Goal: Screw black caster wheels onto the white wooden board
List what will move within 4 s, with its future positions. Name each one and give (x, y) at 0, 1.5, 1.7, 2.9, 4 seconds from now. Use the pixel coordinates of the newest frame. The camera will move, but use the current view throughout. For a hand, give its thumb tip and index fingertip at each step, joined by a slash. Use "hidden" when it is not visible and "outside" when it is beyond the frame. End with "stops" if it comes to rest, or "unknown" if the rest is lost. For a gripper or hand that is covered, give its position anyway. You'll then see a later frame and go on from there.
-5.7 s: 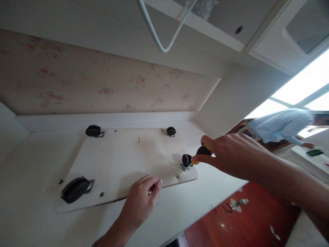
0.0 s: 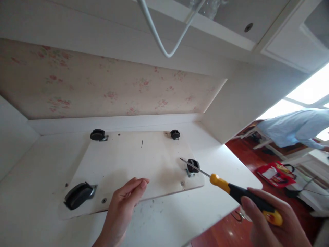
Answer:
left hand: (147, 182)/(149, 183) (149, 185)/(151, 191) (149, 185)/(151, 192) (149, 185)/(151, 193) (202, 161)/(199, 154)

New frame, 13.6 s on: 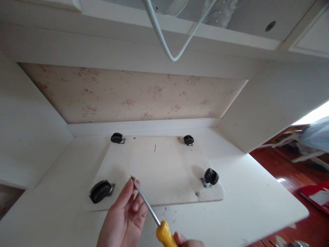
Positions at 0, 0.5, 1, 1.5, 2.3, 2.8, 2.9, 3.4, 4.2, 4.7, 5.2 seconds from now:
yellow and black screwdriver: hidden hidden outside (271, 227) (316, 216) (262, 194) (259, 193) (250, 184) (221, 177) (222, 173) (227, 175)
small dark screw: (132, 177) (185, 182) (221, 185) (215, 176) (228, 187) (224, 202) (224, 202) (246, 220) (232, 224) (241, 221) (245, 219)
left hand: (135, 181)/(134, 183) (144, 184)/(148, 188) (138, 180)/(140, 187) (161, 199)/(154, 194) (140, 184)/(138, 187) (137, 180)/(134, 185) (137, 180)/(134, 185) (138, 181)/(135, 184) (221, 177)/(212, 175) (224, 180)/(215, 173) (227, 182)/(216, 173)

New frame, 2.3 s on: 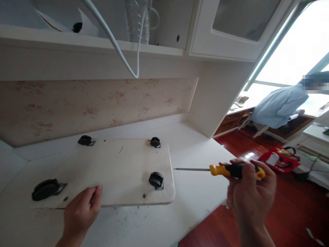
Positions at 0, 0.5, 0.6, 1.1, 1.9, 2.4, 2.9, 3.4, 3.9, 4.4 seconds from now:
yellow and black screwdriver: (225, 171) (191, 166) (190, 166) (174, 160) (163, 161) (163, 157) (167, 159) (166, 156) (170, 158) (166, 155)
small dark screw: (176, 169) (164, 181) (164, 181) (167, 187) (163, 195) (169, 191) (172, 188) stops
left hand: (104, 191)/(101, 195) (100, 187)/(96, 194) (99, 188)/(97, 194) (100, 188)/(98, 192) (166, 161)/(161, 162) (168, 163)/(164, 160) (171, 165)/(165, 160) (172, 162)/(169, 160) (175, 163)/(170, 154) (174, 163)/(170, 158)
right hand: (248, 163)/(253, 160) (197, 157)/(203, 151) (194, 157)/(200, 151) (174, 153)/(170, 145) (156, 147)/(163, 146) (157, 149)/(163, 145) (159, 145)/(166, 145) (162, 152)/(164, 145) (164, 148)/(172, 146) (163, 154)/(166, 147)

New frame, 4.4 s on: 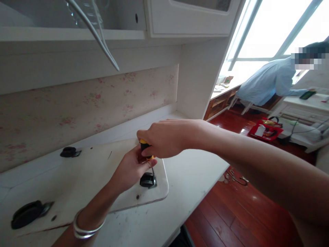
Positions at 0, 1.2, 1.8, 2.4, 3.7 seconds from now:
yellow and black screwdriver: (148, 152) (148, 154) (150, 154) (150, 153) outside
white wooden board with black casters: (100, 180) (100, 180) (100, 180) (100, 180) (116, 177)
left hand: (159, 159)/(155, 154) (158, 160)/(153, 156) (157, 159)/(155, 154) (158, 161)/(156, 159) outside
right hand: (142, 153)/(148, 144) (140, 152)/(147, 143) (144, 147)/(150, 140) (138, 152)/(153, 142) (165, 173)/(161, 175)

